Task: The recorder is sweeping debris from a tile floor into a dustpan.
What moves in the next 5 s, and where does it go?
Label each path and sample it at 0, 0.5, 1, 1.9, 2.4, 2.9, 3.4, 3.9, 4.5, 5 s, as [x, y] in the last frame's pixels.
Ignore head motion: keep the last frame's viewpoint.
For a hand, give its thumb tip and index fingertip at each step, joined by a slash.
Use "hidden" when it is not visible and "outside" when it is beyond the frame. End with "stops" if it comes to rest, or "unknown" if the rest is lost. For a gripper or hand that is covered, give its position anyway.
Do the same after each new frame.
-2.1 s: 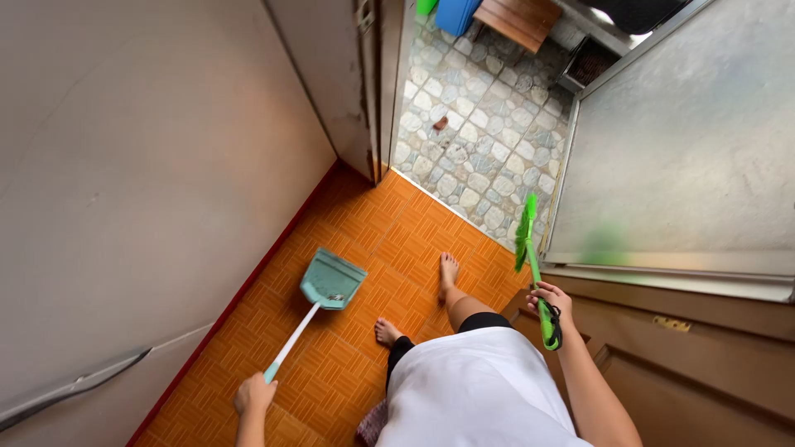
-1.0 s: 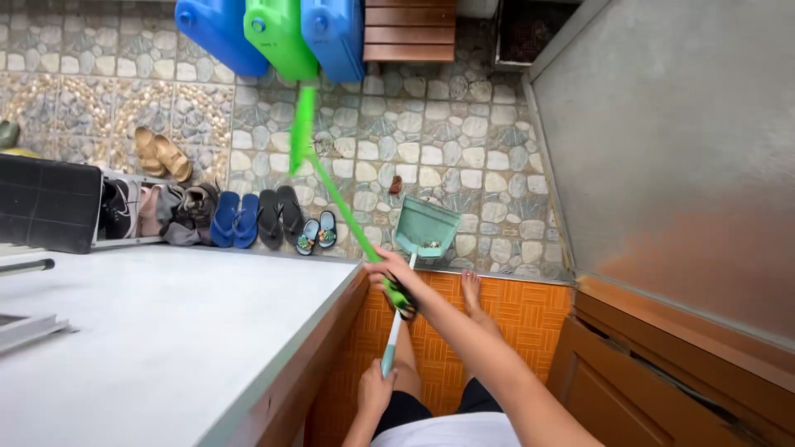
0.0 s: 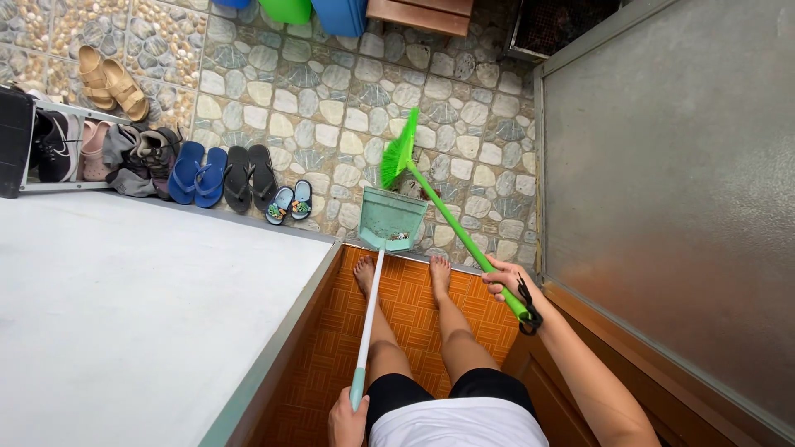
green broom: [425, 186] [343, 163] [429, 207] [373, 275] [412, 287] [421, 307] [451, 313] [490, 313] [568, 191] [465, 203]
teal long-handled dustpan: [391, 221] [378, 243] [383, 279] [365, 322] [363, 341] [366, 335] [379, 328] [400, 324] [423, 219] [393, 201]
left hand: [367, 396]/[355, 389] [395, 431]/[380, 427] outside outside outside outside outside outside [377, 255]/[367, 237] [333, 229]/[329, 215]
right hand: [486, 277]/[482, 253] [397, 216]/[393, 202] [507, 297]/[500, 274] [450, 339]/[445, 331] [514, 357]/[497, 333] [531, 359]/[501, 336] [543, 378]/[518, 353] [596, 407]/[586, 365] [570, 282]/[573, 262] [464, 310]/[469, 289]

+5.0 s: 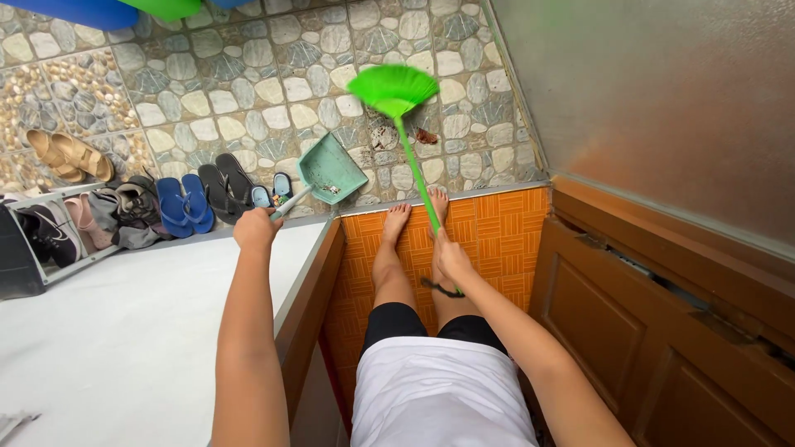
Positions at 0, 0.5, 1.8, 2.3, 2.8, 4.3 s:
green broom: [405, 142] [444, 179] [444, 212] [518, 204] [397, 196] [319, 177]
teal long-handled dustpan: [330, 170] [330, 168] [357, 174] [358, 176] [352, 179] [241, 110]
left hand: [283, 222]/[274, 210] [257, 229]/[249, 216] [274, 233]/[272, 218] [275, 231]/[272, 216] [275, 232]/[273, 216] [251, 219]/[236, 210]
right hand: [441, 248]/[441, 225] [487, 325]/[492, 299] [441, 307]/[448, 289] [511, 325]/[522, 303] [459, 313]/[456, 290] [394, 237]/[383, 217]

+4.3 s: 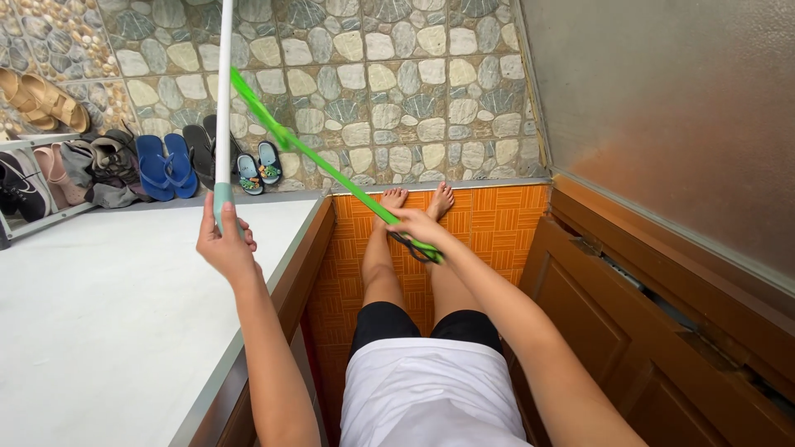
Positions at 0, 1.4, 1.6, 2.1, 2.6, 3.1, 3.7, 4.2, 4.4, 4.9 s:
green broom: [312, 156] [403, 164] [452, 162] [420, 197] [496, 175] [320, 174] [345, 194] [379, 184] [350, 191] [313, 206]
teal long-handled dustpan: [225, 75] [361, 153] [363, 146] [327, 151] [344, 105] [284, 54] [280, 6] [228, 7] outside [201, 14]
left hand: [229, 202]/[213, 190] [332, 209]/[326, 198] [304, 201]/[297, 187] [297, 200]/[295, 192] [262, 177]/[247, 165] [249, 158]/[231, 137] [235, 197]/[217, 181] [227, 228]/[207, 215] [229, 227]/[211, 216] [235, 233]/[218, 222]
right hand: [388, 230]/[378, 207] [483, 275]/[481, 243] [523, 308]/[527, 273] [452, 282]/[452, 258] [506, 348]/[521, 313] [389, 245]/[382, 228] [423, 256]/[411, 243] [444, 251]/[438, 230] [440, 258]/[427, 244] [381, 241]/[371, 229]

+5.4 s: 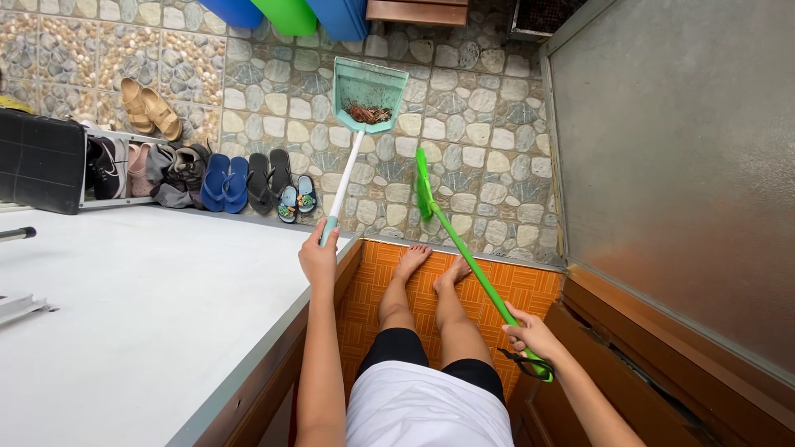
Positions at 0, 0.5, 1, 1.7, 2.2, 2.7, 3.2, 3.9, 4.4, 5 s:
green broom: [448, 228] [411, 227] [441, 262] [493, 208] [447, 231] [560, 280] [476, 254] [438, 244] [537, 203] [539, 140]
teal long-handled dustpan: [369, 97] [346, 95] [353, 98] [380, 140] [401, 203] [405, 209] [408, 210] [400, 200] [392, 190] [353, 206]
left hand: [336, 227]/[324, 219] [316, 237]/[304, 228] [319, 237]/[308, 227] [348, 225]/[338, 217] [364, 238]/[363, 228] [345, 239]/[345, 227] [351, 237]/[350, 224] [343, 237]/[342, 223] [360, 254]/[347, 245] [417, 176]/[393, 173]
right hand: [503, 330]/[504, 300] [475, 289]/[469, 273] [520, 335]/[508, 306] [561, 366]/[564, 339] [466, 325]/[470, 299] [524, 364]/[531, 357] [511, 378]/[510, 357] [470, 359]/[471, 334] [558, 343]/[570, 317] [582, 196]/[581, 186]

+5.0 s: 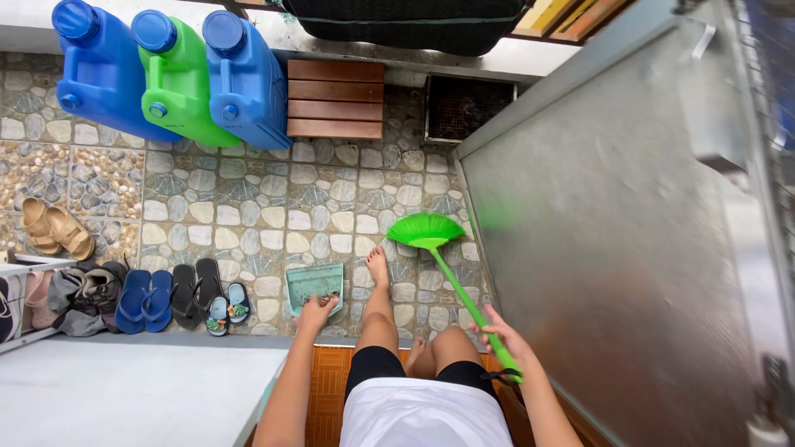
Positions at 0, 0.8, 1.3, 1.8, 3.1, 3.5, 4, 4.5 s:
green broom: [445, 269] [446, 231] [447, 214] [358, 97] [314, 145] [341, 115] [383, 99] [378, 118]
slatted wooden stool: [335, 99] [339, 96] [328, 139] [277, 206] [267, 230] [265, 234] [268, 226] [272, 215]
left hand: [337, 302]/[314, 297] [348, 132]/[351, 138] [318, 189]/[316, 193] [296, 266]/[298, 271] [305, 278]/[309, 281] [306, 281]/[311, 285] [309, 279]/[313, 283] [309, 271]/[313, 276]

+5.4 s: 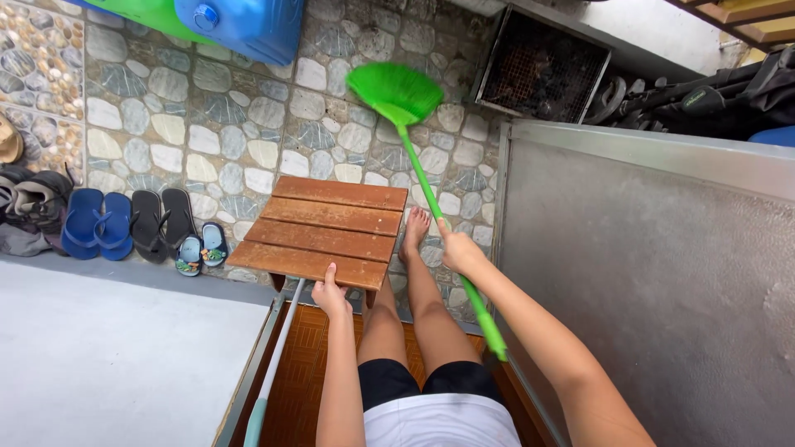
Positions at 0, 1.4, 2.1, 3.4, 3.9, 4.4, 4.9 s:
green broom: [415, 161] [393, 111] [405, 99] [457, 228] [438, 215] [460, 217] [402, 197]
teal long-handled dustpan: [287, 323] [287, 323] [287, 323] [287, 323] [287, 323] [287, 323] [294, 261]
slatted wooden stool: [323, 231] [306, 234] [316, 231] [415, 41] [421, 30] stops
left hand: [329, 268]/[331, 273] [323, 267]/[327, 275] [326, 264]/[330, 270] [409, 89]/[408, 99] [426, 88]/[427, 90] [375, 205]/[366, 200] [258, 430]/[223, 416]
right hand: [452, 252]/[446, 217] [473, 187]/[450, 145] [486, 188]/[461, 145] [372, 126]/[375, 118] [390, 176]/[398, 158] [498, 349]/[504, 310] [432, 276]/[428, 242]

